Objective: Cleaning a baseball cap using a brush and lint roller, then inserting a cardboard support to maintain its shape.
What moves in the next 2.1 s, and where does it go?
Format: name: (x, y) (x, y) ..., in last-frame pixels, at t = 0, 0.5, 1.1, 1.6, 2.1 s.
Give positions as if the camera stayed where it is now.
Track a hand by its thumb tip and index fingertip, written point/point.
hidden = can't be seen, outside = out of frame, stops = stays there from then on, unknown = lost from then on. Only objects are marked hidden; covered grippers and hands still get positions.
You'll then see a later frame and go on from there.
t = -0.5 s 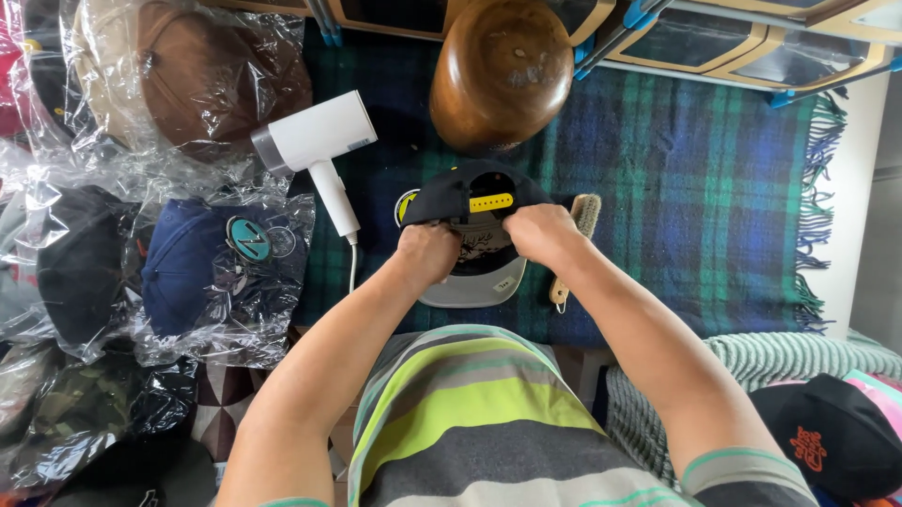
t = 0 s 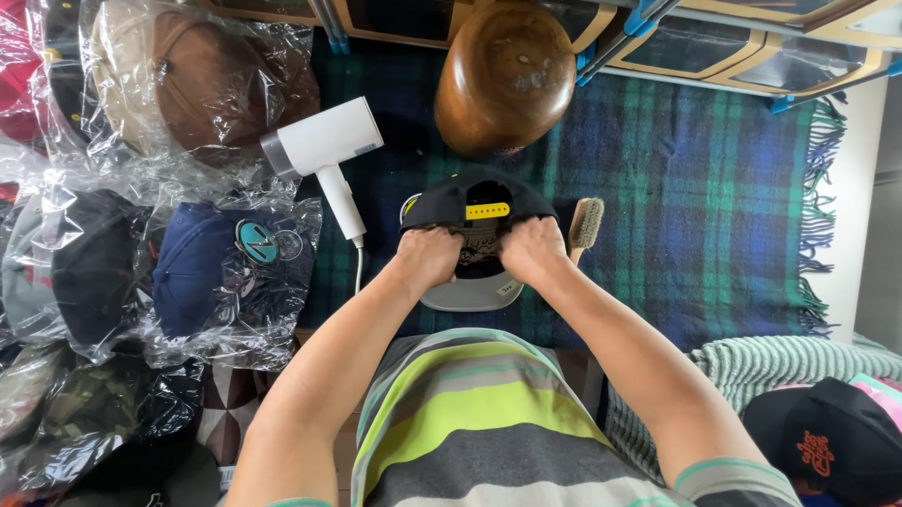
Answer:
left hand: (455, 279)/(452, 250) (422, 257)/(417, 261) (452, 288)/(448, 227) (437, 240)/(395, 196) (450, 279)/(436, 229)
right hand: (508, 245)/(513, 249) (532, 229)/(518, 214) (503, 274)/(511, 245) (495, 233)/(512, 215) (515, 235)/(486, 228)

